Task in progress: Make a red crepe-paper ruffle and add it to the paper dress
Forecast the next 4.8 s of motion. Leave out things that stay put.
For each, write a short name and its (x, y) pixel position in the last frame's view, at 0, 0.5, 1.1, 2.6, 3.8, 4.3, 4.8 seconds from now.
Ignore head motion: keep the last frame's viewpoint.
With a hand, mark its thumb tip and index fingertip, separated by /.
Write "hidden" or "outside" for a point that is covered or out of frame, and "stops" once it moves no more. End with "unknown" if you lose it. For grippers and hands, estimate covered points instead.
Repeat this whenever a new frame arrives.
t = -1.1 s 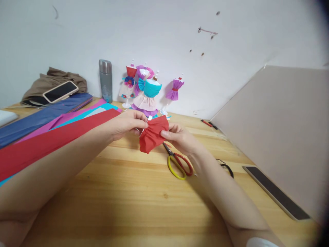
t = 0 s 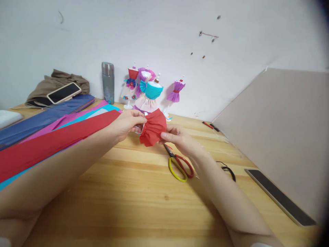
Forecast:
red crepe-paper ruffle: (153, 128) (152, 125) (166, 134) (174, 142) (169, 140) (163, 160) (141, 116)
roll of white tape: (142, 124) (141, 122) (153, 131) (155, 138) (151, 135) (151, 146) (134, 91)
scissors with red and yellow handles: (177, 163) (177, 163) (177, 163) hidden (206, 153) (180, 154) (175, 155)
left hand: (147, 121)/(145, 120) (145, 119)/(143, 119) (158, 131)/(154, 129) (156, 125)/(160, 127) (153, 123)/(160, 123) (164, 141)/(159, 144) (147, 107)/(140, 109)
right hand: (157, 137)/(157, 138) (153, 142)/(158, 142) (172, 125)/(173, 132) unknown

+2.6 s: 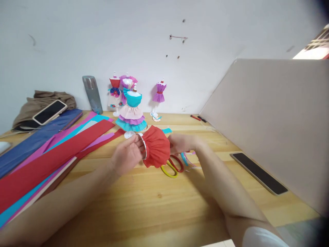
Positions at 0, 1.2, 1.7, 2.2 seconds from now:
red crepe-paper ruffle: (156, 147) (152, 145) (150, 164) (124, 128)
roll of white tape: (140, 146) (136, 144) (139, 153) (113, 108)
scissors with red and yellow handles: hidden (185, 152) (168, 154) (165, 155)
left hand: (138, 134)/(143, 135) (137, 132)/(142, 132) (150, 146)/(146, 150) (128, 119)/(121, 123)

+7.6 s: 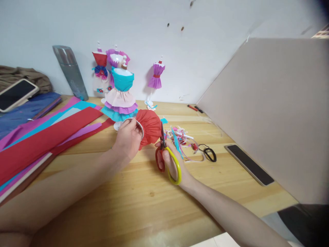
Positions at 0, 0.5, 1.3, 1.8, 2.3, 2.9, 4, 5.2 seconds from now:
red crepe-paper ruffle: (150, 127) (149, 127) (150, 129) (148, 126) (156, 137) (153, 121) (143, 113) (133, 107)
roll of white tape: (136, 130) (135, 131) (135, 131) (131, 128) (138, 135) (128, 124) (112, 115) (107, 114)
scissors with red and yellow handles: (166, 153) (166, 154) (166, 156) (167, 154) (178, 146) (175, 144) (179, 116) (153, 134)
left hand: (137, 117)/(134, 122) (137, 118)/(135, 121) (140, 118)/(137, 123) (137, 114)/(134, 121) (147, 123)/(146, 130) (138, 112)/(135, 120) (131, 99)/(127, 106) (115, 95)/(117, 97)
right hand: (162, 151)/(155, 148) (159, 148)/(155, 149) (164, 152)/(156, 151) (163, 152)/(158, 149) (164, 145)/(170, 140) (173, 142)/(166, 137) (162, 113)/(166, 105) (141, 132)/(139, 129)

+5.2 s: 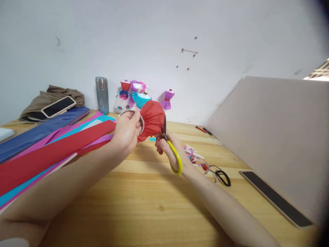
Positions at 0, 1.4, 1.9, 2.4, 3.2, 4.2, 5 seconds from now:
red crepe-paper ruffle: (153, 119) (154, 120) (154, 122) (150, 123) (154, 127) (154, 127) (152, 126)
left hand: (140, 110)/(142, 111) (142, 111)/(143, 113) (143, 111)/(144, 115) (141, 110)/(145, 113) (147, 114)/(144, 120) (151, 114)/(145, 121) (146, 112)/(143, 119)
right hand: (157, 139)/(154, 138) (161, 138)/(157, 145) (161, 138)/(157, 145) (158, 138)/(157, 149) (160, 139)/(156, 146) (161, 139)/(158, 147) (160, 138)/(159, 148)

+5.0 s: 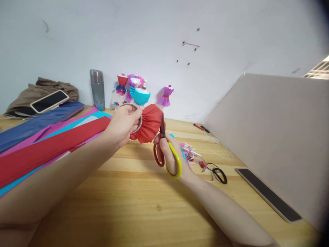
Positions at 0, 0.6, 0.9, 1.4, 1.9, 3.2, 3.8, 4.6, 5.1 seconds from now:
left hand: (143, 108)/(140, 115) (145, 108)/(141, 113) (148, 109)/(142, 112) (151, 116)/(146, 116) (150, 115)/(147, 115) (151, 115)/(146, 115) (153, 114)/(146, 116) (150, 112)/(144, 115) (151, 116)/(142, 117)
right hand: (159, 136)/(157, 146) (158, 138)/(153, 146) (161, 136)/(154, 142) (159, 138)/(156, 154) (161, 138)/(156, 154) (161, 139)/(149, 143) (163, 136)/(155, 143) (160, 136)/(152, 146) (156, 138)/(148, 147)

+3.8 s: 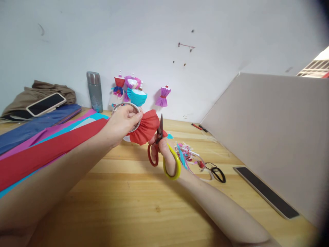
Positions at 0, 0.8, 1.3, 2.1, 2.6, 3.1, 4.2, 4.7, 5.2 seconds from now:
red crepe-paper ruffle: (147, 127) (144, 127) (142, 129) (138, 135) (137, 135) (136, 136) (127, 133) (127, 135) (120, 126)
roll of white tape: (127, 117) (125, 115) (125, 115) (126, 118) (126, 118) (125, 119) (118, 113) (118, 111) (105, 101)
scissors with red and yellow handles: (162, 147) (162, 146) (159, 147) (158, 149) (157, 149) (158, 149) (155, 151) (149, 174) (140, 175)
left hand: (150, 115)/(142, 117) (147, 113)/(141, 116) (148, 117)/(139, 118) (143, 125)/(137, 125) (142, 123)/(137, 125) (143, 126)/(136, 126) (133, 122)/(127, 125) (130, 122)/(126, 126) (117, 113)/(112, 119)
right hand: (160, 137)/(152, 144) (157, 137)/(150, 147) (153, 139)/(146, 148) (155, 142)/(146, 147) (154, 143)/(147, 149) (153, 140)/(147, 148) (143, 140)/(144, 153) (145, 185)/(138, 165) (151, 185)/(131, 162)

